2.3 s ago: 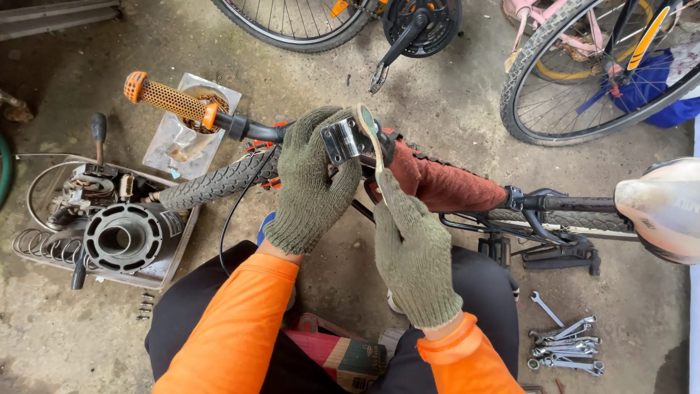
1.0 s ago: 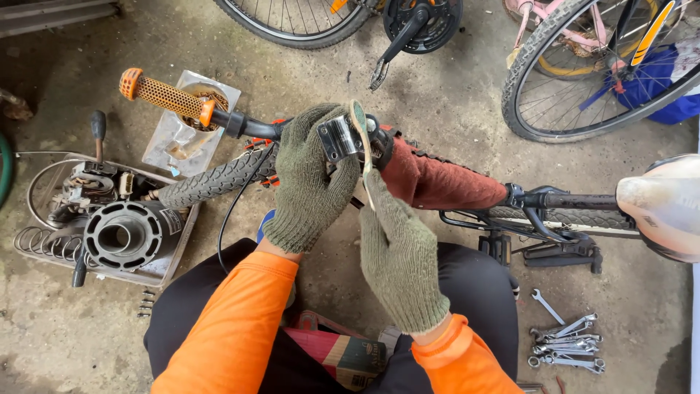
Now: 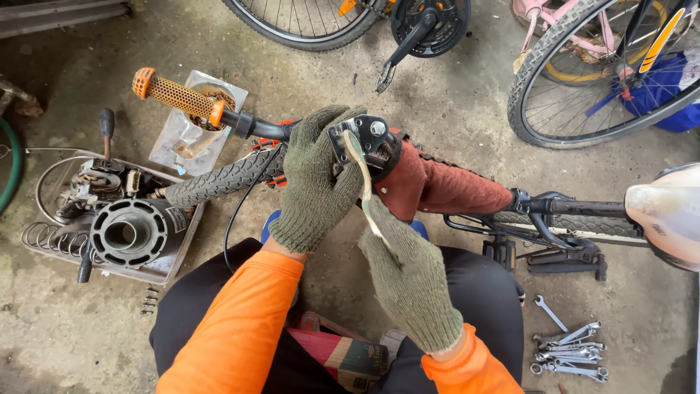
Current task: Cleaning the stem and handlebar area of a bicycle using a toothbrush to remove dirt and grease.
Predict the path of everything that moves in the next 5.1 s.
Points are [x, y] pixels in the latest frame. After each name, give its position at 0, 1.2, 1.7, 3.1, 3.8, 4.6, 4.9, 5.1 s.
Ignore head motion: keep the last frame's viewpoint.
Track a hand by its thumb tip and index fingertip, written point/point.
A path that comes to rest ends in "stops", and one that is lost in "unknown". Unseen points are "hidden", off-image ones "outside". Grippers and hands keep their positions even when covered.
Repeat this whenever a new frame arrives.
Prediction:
cream and green toothbrush: [367, 186] [400, 175] [397, 174] [403, 158] [396, 154] [392, 174] [389, 153] [391, 171]
left hand: [359, 155]/[359, 111] [355, 147]/[370, 125] [385, 156]/[356, 110] [376, 150]/[347, 98] [379, 159]/[354, 98] [378, 163]/[357, 104] [378, 158]/[361, 106] [369, 162]/[359, 109]
right hand: [367, 244]/[367, 204] [397, 219]/[400, 189] [398, 215]/[397, 189] [405, 213]/[404, 179] [403, 207]/[404, 168] [395, 233]/[391, 195] [386, 210]/[390, 178] [398, 215]/[402, 175]

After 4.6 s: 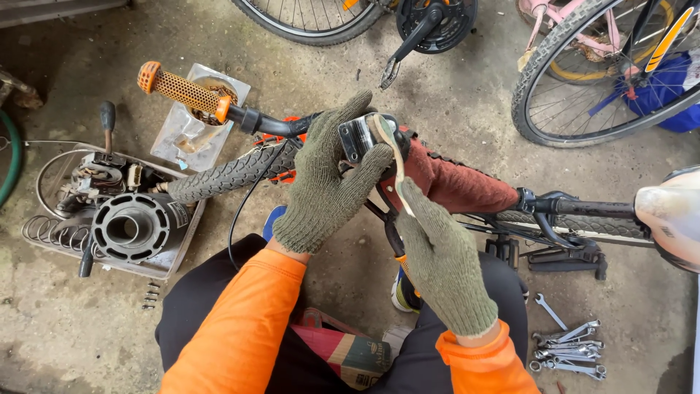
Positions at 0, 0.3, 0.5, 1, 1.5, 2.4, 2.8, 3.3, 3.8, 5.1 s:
cream and green toothbrush: [399, 169] [396, 148] [399, 165] [394, 158] [391, 156] [396, 168] [398, 181] [386, 159] [385, 154] [392, 161]
left hand: [386, 157]/[367, 97] [386, 152]/[370, 100] [378, 156]/[368, 102] [356, 143]/[371, 107] [368, 129]/[361, 106] [361, 148]/[366, 130] [365, 140]/[362, 132] [357, 150]/[362, 125] stops
right hand: [401, 228]/[397, 190] [392, 205]/[396, 173] [405, 210]/[409, 169] [387, 206]/[394, 178] [383, 205]/[387, 176] [396, 224]/[396, 185] [418, 218]/[424, 182] [395, 219]/[390, 179] [394, 213]/[391, 172] [396, 219]/[394, 178]

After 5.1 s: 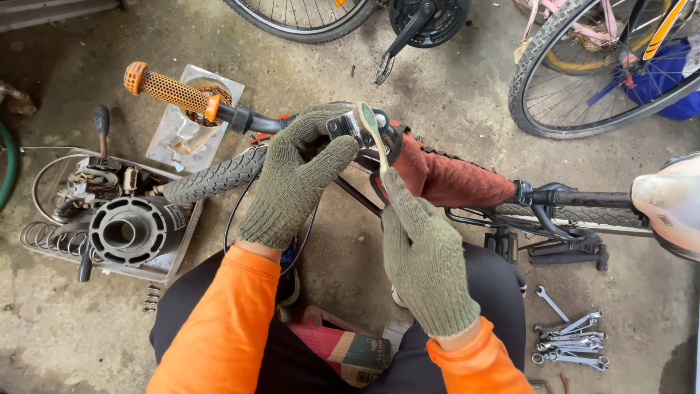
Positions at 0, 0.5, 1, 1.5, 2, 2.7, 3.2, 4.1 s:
cream and green toothbrush: [383, 159] [385, 152] [383, 145] [386, 147] [397, 169] [390, 159] [388, 180] [364, 173]
left hand: [349, 151]/[354, 123] [348, 147]/[353, 121] [347, 144]/[353, 120] [350, 144]/[348, 111] [349, 147]/[344, 116] [357, 136]/[356, 108] [353, 133]/[358, 114] [350, 147]/[351, 101]
right hand: [389, 218]/[385, 177] [391, 214]/[388, 172] [390, 208]/[388, 162] [394, 208]/[391, 167] [403, 226]/[402, 188] [394, 212]/[392, 173] [403, 223]/[398, 189] [371, 235]/[369, 189]

